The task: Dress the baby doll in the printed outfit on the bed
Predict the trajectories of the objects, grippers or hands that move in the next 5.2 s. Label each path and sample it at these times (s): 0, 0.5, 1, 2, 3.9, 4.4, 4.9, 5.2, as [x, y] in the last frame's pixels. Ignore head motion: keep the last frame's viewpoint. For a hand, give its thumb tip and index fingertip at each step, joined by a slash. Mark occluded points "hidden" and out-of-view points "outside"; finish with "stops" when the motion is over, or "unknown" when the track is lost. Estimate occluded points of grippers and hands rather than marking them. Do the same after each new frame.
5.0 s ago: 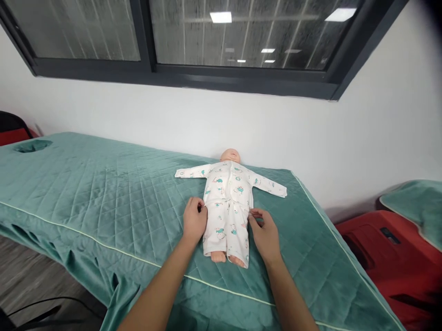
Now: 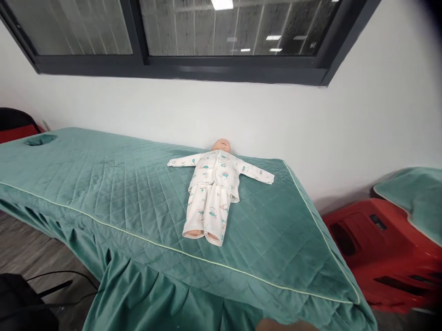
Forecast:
cream printed baby outfit: hidden hidden [229, 249] [298, 220] stops

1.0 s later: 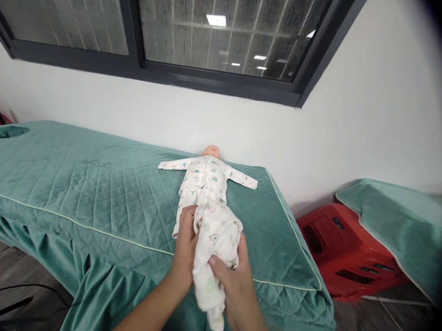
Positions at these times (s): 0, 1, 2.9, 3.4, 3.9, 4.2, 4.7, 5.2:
cream printed baby outfit: [216, 250] [278, 222] stops
left hand: [206, 220]/[205, 210] [206, 155]/[210, 152] [210, 156]/[214, 153] [211, 155]/[214, 155] [215, 156]/[215, 157] [213, 154]/[213, 157] [209, 157]/[211, 161] [207, 162]/[210, 162]
right hand: [210, 254]/[229, 222] [216, 158]/[221, 150] unknown

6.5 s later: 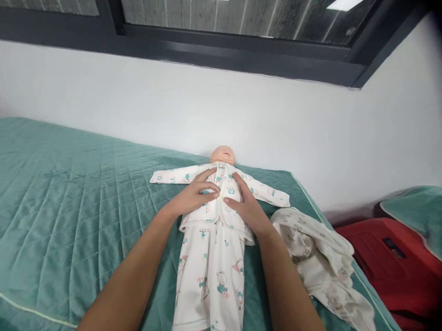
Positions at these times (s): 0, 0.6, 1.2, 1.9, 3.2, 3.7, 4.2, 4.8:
white baby shirt with teal print: [220, 196] [221, 195] [220, 195] [250, 201] [249, 210] [254, 195] [184, 200] [182, 200]
left hand: [221, 195]/[222, 196] [220, 196]/[224, 193] [223, 194]/[220, 194] [199, 175]/[194, 172] [196, 174]/[193, 167] [186, 167]/[185, 164] [191, 173]/[197, 167] [188, 168]/[191, 165]
right hand: [226, 196]/[234, 172] [223, 194]/[231, 172] [224, 195]/[224, 193] unknown

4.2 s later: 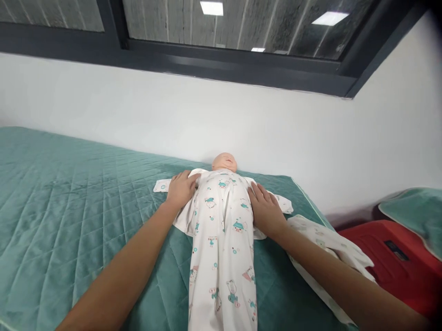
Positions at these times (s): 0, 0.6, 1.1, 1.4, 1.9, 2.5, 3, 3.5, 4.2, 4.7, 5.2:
baby doll: [223, 216] [223, 216] [224, 213] [224, 213] [224, 211] [231, 213] [235, 215] [228, 214] stops
left hand: [195, 181]/[200, 174] [191, 177]/[193, 173] [191, 176]/[191, 174] [185, 176]/[188, 172] [185, 176]/[188, 174] [180, 180]/[187, 176] [178, 184]/[184, 181] [177, 182]/[181, 177] [178, 185]/[185, 175] [179, 185]/[185, 175] [175, 184]/[180, 175]
right hand: [254, 205]/[249, 189] [220, 178]/[218, 172] [196, 183]/[195, 183] [197, 186]/[196, 177] [192, 186]/[192, 181] [201, 180]/[198, 176] [205, 178]/[202, 173] [195, 183]/[195, 179] [225, 175]/[222, 168] [259, 193]/[252, 182] [252, 192]/[251, 182]

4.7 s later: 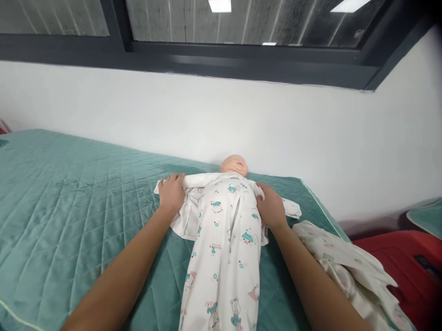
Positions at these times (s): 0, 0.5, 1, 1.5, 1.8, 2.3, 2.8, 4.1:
baby doll: [229, 216] [229, 216] [229, 216] [219, 203] [211, 198] [204, 198] [204, 198] [205, 212]
white baby shirt with teal print: [191, 208] [189, 208] [267, 212] [269, 227] [267, 219] [263, 221] [260, 220] [248, 219]
left hand: [179, 185]/[186, 175] [174, 185]/[180, 175] [184, 188]/[190, 179] [257, 201]/[258, 193] [249, 194]/[250, 187] [254, 201]/[254, 197] [254, 197]/[255, 193] [221, 184]/[222, 177]
right hand: [262, 196]/[256, 184] [254, 195]/[253, 183] [266, 197]/[261, 185] [265, 194]/[263, 187] [273, 194]/[270, 187] [269, 194]/[267, 190] [270, 198]/[265, 190] [259, 198]/[264, 186]

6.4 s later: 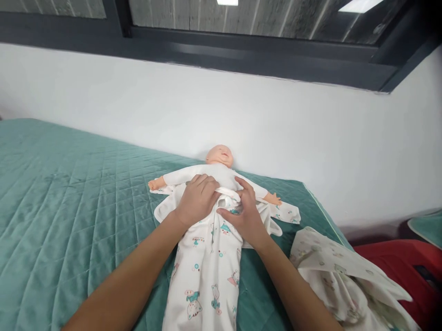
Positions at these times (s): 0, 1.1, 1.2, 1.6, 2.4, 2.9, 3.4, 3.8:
white baby pants with teal print: [208, 260] [205, 258] [205, 258] [203, 264] [209, 249] [208, 255] [208, 256] [208, 264]
left hand: [219, 190]/[220, 190] [181, 229]/[190, 217] [180, 230]/[190, 216] [182, 230]/[189, 216] [187, 223]/[196, 217] [180, 253]/[187, 241] [172, 294]/[183, 273] outside/[184, 282]
right hand: [221, 208]/[230, 198] [235, 214]/[238, 220] [236, 222]/[237, 227] [231, 238]/[236, 241] [228, 238]/[236, 234] [235, 253]/[246, 259] [222, 280]/[227, 265] outside/[220, 322]

